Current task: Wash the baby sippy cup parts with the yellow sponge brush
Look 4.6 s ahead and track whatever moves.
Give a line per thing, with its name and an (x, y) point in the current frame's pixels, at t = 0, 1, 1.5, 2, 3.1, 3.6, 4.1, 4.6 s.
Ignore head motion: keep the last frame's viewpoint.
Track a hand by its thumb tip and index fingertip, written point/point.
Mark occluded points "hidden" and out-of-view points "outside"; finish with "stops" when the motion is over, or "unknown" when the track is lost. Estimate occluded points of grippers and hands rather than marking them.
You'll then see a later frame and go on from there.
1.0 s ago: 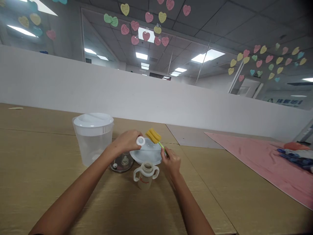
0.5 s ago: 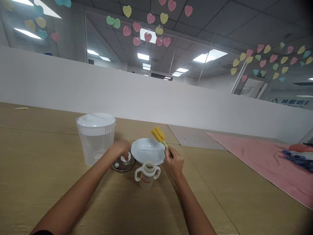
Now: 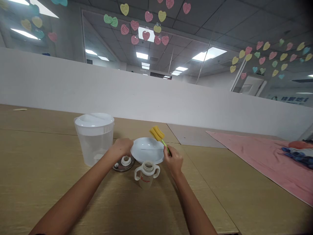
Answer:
yellow sponge brush with green handle: (161, 139) (171, 152) (168, 144) stops
thin wire straw brush: (151, 149) (151, 149) (151, 149) (152, 150) (151, 141) (153, 142) (152, 142) (151, 141)
clear vent disc with straw: (117, 164) (117, 164) (117, 164) (116, 163) (143, 137) (143, 137) (145, 138) (155, 143)
left hand: (129, 157)/(130, 152) (133, 147)/(131, 151) unknown
right hand: (166, 147)/(165, 147) (173, 155)/(171, 158) (167, 148)/(165, 149) (163, 148)/(163, 147) (164, 151)/(162, 144) (168, 152)/(167, 145) (164, 151)/(162, 145) (160, 146)/(155, 142)

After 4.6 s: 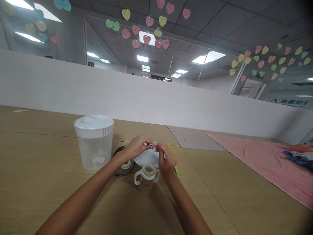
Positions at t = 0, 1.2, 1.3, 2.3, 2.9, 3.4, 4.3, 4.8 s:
white screw ring: (126, 165) (126, 165) (126, 165) (126, 165) (126, 165) (126, 165) (158, 148) (161, 149)
thin wire straw brush: (151, 144) (162, 151) (162, 151) (161, 152) (160, 153) (154, 154) hidden hidden
clear vent disc with straw: (155, 146) (156, 143) (156, 142) (156, 146) (152, 157) (148, 170) stops
clear silicone nipple: (125, 161) (125, 161) (125, 161) (125, 161) (125, 161) (125, 161) (146, 153) (160, 147)
left hand: (154, 145)/(155, 149) (153, 140)/(155, 141) (152, 140)/(154, 141) (156, 153)/(154, 156) (151, 164)/(149, 165) (132, 157)/(133, 156) (154, 146)/(151, 150) (157, 144)/(157, 148)
right hand: (160, 149)/(155, 145) (172, 161)/(169, 155) (175, 163)/(171, 157) (169, 148)/(166, 149) (168, 149)/(166, 149) (167, 149)/(165, 150) (157, 149)/(156, 141) (162, 149)/(159, 143)

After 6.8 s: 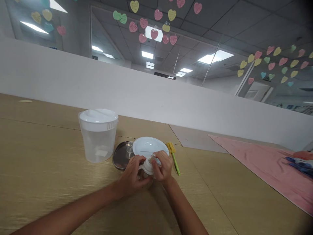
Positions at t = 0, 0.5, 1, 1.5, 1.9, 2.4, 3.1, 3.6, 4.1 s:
clear dome cap: (129, 151) (129, 151) (129, 151) (129, 151) (129, 151) (129, 151) (129, 149) (129, 144) (151, 158)
left hand: (149, 176)/(146, 161) (149, 177)/(145, 156) (150, 176)/(148, 162) (148, 175)/(146, 162) (147, 176)/(143, 160) (145, 176)/(143, 157) (132, 153)/(135, 142) (132, 147)/(128, 141) (144, 169)/(148, 158)
right hand: (154, 161)/(151, 161) (153, 157)/(148, 161) (161, 161)/(158, 168) (159, 159)/(154, 154) (149, 165)/(148, 150) (144, 162)/(149, 151) (144, 162)/(149, 151) (150, 165)/(156, 150) (152, 167)/(154, 155)

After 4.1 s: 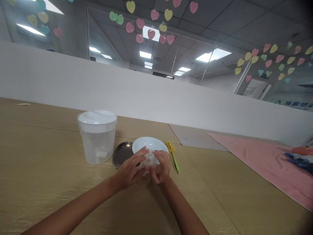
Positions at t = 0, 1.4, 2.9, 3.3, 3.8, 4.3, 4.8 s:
clear dome cap: (150, 157) (148, 158) (159, 152) (156, 155) hidden hidden hidden
left hand: (144, 169)/(147, 158) (147, 173)/(148, 157) (149, 175)/(148, 158) stops
right hand: (151, 166)/(154, 155) (148, 165)/(152, 152) (155, 151)/(158, 147) (157, 156)/(152, 152) (145, 165)/(150, 161) (153, 162)/(149, 154) (150, 166)/(150, 149)

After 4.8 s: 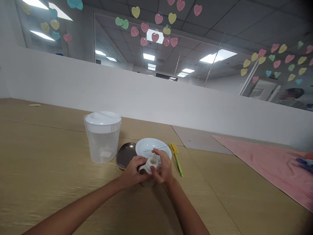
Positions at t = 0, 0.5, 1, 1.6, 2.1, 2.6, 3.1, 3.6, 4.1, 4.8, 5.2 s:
white screw ring: (153, 163) (153, 163) (164, 146) (174, 144) (162, 150) (161, 148) (151, 162) (150, 172) (147, 169) (147, 174) (146, 174)
clear vent disc with straw: hidden hidden (158, 153) (167, 146) hidden hidden hidden hidden hidden hidden hidden
clear silicone nipple: (154, 160) (153, 160) (170, 146) (180, 144) (162, 145) (165, 148) (154, 170) (153, 173) (150, 171) (151, 173) (152, 170)
left hand: (153, 177)/(153, 164) (153, 177)/(153, 164) (153, 178)/(152, 160) (153, 178)/(152, 160) (153, 178)/(152, 159) (152, 177)/(152, 156) (144, 171)/(148, 160) (146, 179)/(151, 163) (146, 177)/(151, 162) (149, 182)/(152, 166) (148, 185)/(152, 166)
right hand: (153, 167)/(153, 151) (151, 166)/(152, 154) (165, 147)/(167, 143) (179, 143)/(178, 141) (159, 150)/(161, 145) (159, 150)/(163, 146) (146, 170)/(151, 163) (146, 175)/(151, 170) (151, 168)/(150, 171) (155, 166)/(151, 172) (154, 162)/(154, 176)

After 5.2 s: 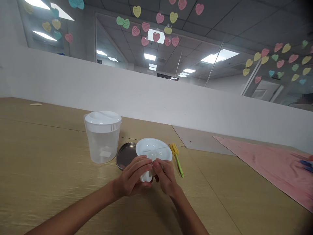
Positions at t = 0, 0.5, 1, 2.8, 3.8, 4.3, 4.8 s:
yellow sponge brush with green handle: (177, 159) (177, 159) (177, 159) (177, 159) (177, 159) (177, 153) (182, 154)
white screw ring: (146, 175) (139, 175) (138, 151) (147, 154) stops
clear silicone nipple: (152, 171) (176, 161) (165, 156) (161, 158) stops
clear pitcher with white lid: (103, 136) (103, 136) (103, 136) (110, 132) (117, 132) (110, 133) (104, 134)
left hand: (147, 186)/(152, 167) (137, 185)/(145, 168) (141, 152)/(140, 146) (120, 143)/(98, 129) (122, 147)/(101, 130) unknown
right hand: (154, 163)/(154, 177) (178, 150)/(173, 166) (162, 153)/(161, 154) (167, 153)/(165, 153) (169, 152)/(166, 153) (178, 153)/(176, 152) (179, 159)/(181, 155)

